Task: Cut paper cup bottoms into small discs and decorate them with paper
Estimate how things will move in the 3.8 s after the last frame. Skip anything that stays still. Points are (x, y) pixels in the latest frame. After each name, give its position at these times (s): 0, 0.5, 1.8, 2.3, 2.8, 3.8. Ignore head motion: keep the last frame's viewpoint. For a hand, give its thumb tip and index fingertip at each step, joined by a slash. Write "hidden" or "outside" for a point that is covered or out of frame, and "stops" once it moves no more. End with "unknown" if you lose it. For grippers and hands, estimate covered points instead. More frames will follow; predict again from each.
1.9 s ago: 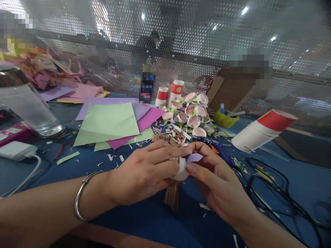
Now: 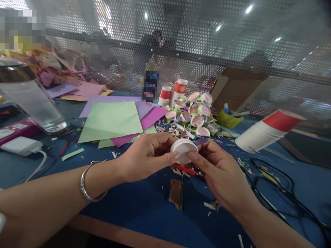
white cup-bottom disc with purple paper strip: (184, 151) (181, 156) (174, 155) (174, 159) (188, 159) (182, 151)
left hand: (186, 157)/(181, 155) (185, 157)/(180, 156) (179, 149)/(181, 150) (179, 150)/(179, 158) (170, 155)/(185, 156) (180, 169)/(190, 142)
right hand: (190, 152)/(191, 150) (190, 151)/(191, 153) (186, 150)/(188, 161) (179, 164)/(180, 149) (187, 167)/(186, 146) (193, 151)/(192, 144)

